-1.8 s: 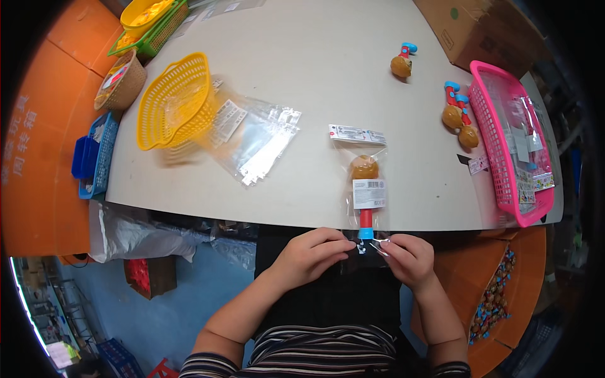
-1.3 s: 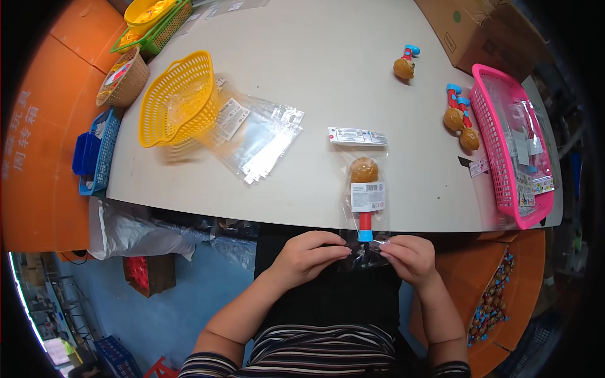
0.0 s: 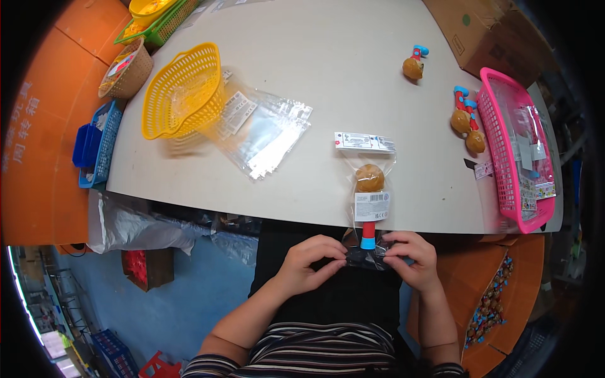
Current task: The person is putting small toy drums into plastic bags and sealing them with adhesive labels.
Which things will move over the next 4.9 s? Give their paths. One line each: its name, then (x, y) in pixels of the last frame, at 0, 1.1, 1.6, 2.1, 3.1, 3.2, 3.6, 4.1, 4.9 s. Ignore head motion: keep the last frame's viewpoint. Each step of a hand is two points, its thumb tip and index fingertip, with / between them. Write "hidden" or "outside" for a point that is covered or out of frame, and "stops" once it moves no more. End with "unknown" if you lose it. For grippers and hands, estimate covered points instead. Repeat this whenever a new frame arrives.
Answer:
left hand: (342, 264)/(343, 259) (350, 269)/(359, 259) (344, 264)/(348, 260) (341, 262)/(346, 259) (343, 263)/(345, 261) (344, 263)/(346, 262) (343, 265)/(346, 262) (346, 247)/(346, 242) (345, 257)/(345, 253)
right hand: (386, 261)/(390, 255) (381, 260)/(381, 255) (385, 265)/(391, 256) (385, 263)/(388, 258) (395, 255)/(404, 254) (400, 254)/(406, 252) (395, 245)/(391, 245) (395, 244)/(392, 247) (393, 252)/(384, 249)

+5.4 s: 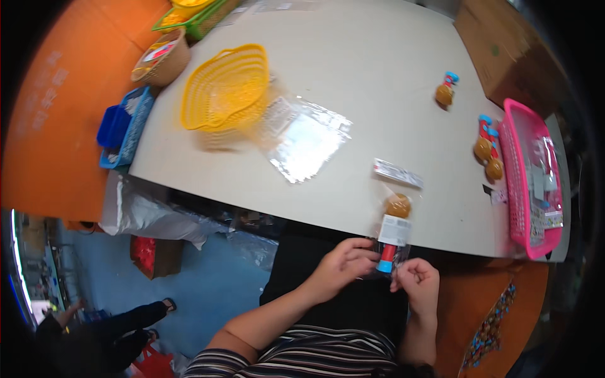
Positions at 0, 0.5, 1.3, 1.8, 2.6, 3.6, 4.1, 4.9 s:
toy drum in clear labeled bag: (395, 221) (252, 237) hidden hidden hidden hidden hidden hidden
left hand: (366, 264)/(368, 249) (241, 264)/(251, 246) (248, 211)/(245, 201) (296, 144)/(297, 138) (371, 210)/(367, 190) (361, 180)/(348, 162) (324, 193)/(317, 174) (340, 188)/(320, 158)
right hand: (398, 269)/(397, 270) (396, 276)/(394, 271) (410, 269)/(409, 263) (486, 256)/(483, 255) (383, 178)/(381, 184) (401, 193)/(390, 197) (355, 178)/(347, 176) (359, 166)/(363, 138)

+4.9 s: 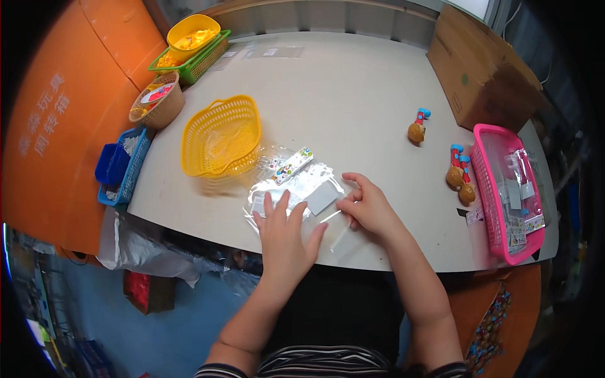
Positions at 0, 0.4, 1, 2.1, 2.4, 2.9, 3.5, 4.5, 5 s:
brown toy drum with red and blue handle: (455, 168) (455, 168) (455, 168) (455, 168) (455, 168) (455, 168) (455, 168) (347, 212) (344, 216)
clear plastic bag with barcode label: hidden hidden hidden (282, 208) (288, 202) (298, 196) (298, 193) (301, 185) (298, 184)
left hand: (323, 228)/(304, 203) (336, 241)/(315, 207) (346, 236)/(331, 212) (268, 215)/(266, 203) (277, 205)/(276, 195) (322, 238)/(312, 210) (316, 227)/(314, 222) (323, 214)/(322, 207) (316, 203)/(317, 197)
right hand: (339, 207)/(342, 180) (350, 218)/(355, 195) (339, 214)/(347, 207) (309, 258)/(315, 232) (316, 238)/(320, 219) (330, 217)/(334, 220) (461, 182)/(473, 176) (370, 221)/(370, 211) (369, 237)/(355, 222)

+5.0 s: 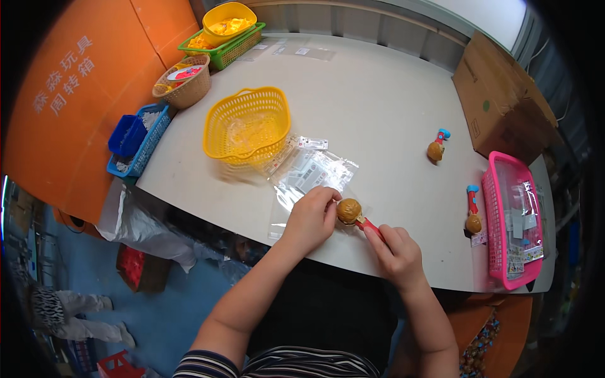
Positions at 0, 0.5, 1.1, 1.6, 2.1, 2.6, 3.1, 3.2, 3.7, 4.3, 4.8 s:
brown toy drum with red and blue handle: (360, 220) (363, 219) (362, 224) (365, 215) (363, 209) (349, 210) (347, 193) (357, 188) (357, 193) (356, 197) (361, 198)
clear plastic bag with barcode label: (319, 183) (319, 183) (327, 184) (343, 188) (355, 198) (347, 199) (347, 196) (358, 191) (361, 198) (361, 201) (365, 205)
left hand: (333, 204)/(336, 198) (340, 207)/(342, 201) (350, 212)/(352, 205) (370, 223)/(374, 218) (371, 240)/(374, 234) (360, 239)/(362, 231) (356, 244)/(360, 235) (355, 244)/(360, 235) (357, 247)/(361, 235) (374, 260)/(378, 249) (285, 220)/(284, 226)
right hand: (380, 244)/(370, 227) (381, 239)/(374, 227) (382, 248)/(385, 236) (379, 243)/(386, 235) (377, 247)/(386, 243) (365, 257)/(373, 224) (356, 233)/(366, 208) (357, 229)/(368, 208) (383, 240)/(376, 241) (384, 245)/(372, 248) (384, 242)/(375, 248)

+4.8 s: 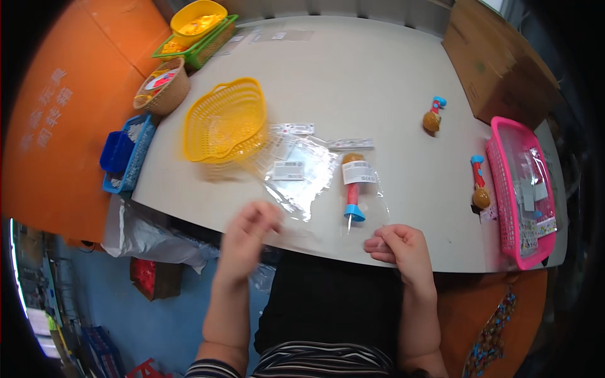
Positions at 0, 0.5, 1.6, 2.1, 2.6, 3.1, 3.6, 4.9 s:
brown toy drum with red and blue handle: (354, 181) (352, 179) (370, 176) (366, 182) (362, 185) (355, 181) (343, 177) (352, 191)
clear plastic bag with barcode label: (359, 189) (357, 184) (370, 180) (366, 184) (362, 185) (357, 181) (346, 178) (352, 191)
left hand: (269, 218)/(270, 223) (233, 128)/(225, 119) (366, 204)/(344, 178) (377, 212)/(363, 191) (372, 215)/(360, 195) (373, 204)/(348, 187) (364, 207)/(358, 202) (346, 251)/(356, 226)
right hand: (383, 227)/(374, 234) (384, 228)/(376, 234) (378, 231)/(384, 217) (379, 230)/(392, 216) (382, 227)/(392, 219) (376, 224)/(379, 216) (376, 225)/(380, 222) (363, 233)/(376, 223)

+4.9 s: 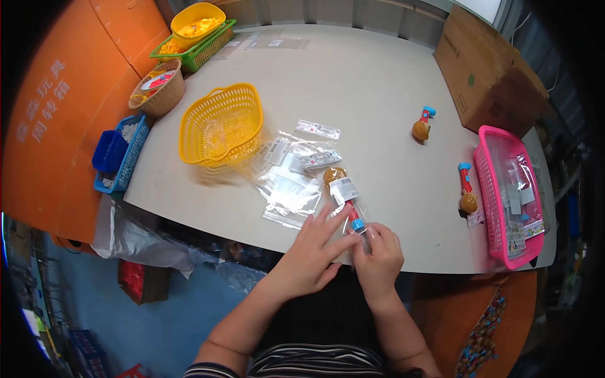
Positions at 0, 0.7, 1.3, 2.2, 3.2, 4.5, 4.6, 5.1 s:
brown toy drum with red and blue handle: (343, 196) (333, 198) (332, 200) (333, 211) (340, 206) hidden hidden hidden
clear plastic bag with barcode label: (343, 196) (334, 203) (333, 207) (333, 212) (340, 208) hidden hidden hidden
clear plastic bag with barcode label: (300, 175) (300, 175) (300, 175) (300, 175) (300, 175) (300, 175) (300, 175) (314, 178)
left hand: (338, 254)/(347, 229) (321, 260)/(327, 249) (310, 260)/(316, 253) (313, 259)/(313, 259) (312, 240)/(305, 229) (185, 243)/(183, 243) (178, 229)/(170, 224) (322, 204)/(320, 200)
right hand: (353, 236)/(366, 227) (359, 265)/(348, 245) (361, 259)/(357, 255) (365, 252)/(363, 256) (364, 245)/(361, 247) (383, 248)/(380, 248) (389, 247)/(386, 247) (382, 238)/(375, 235)

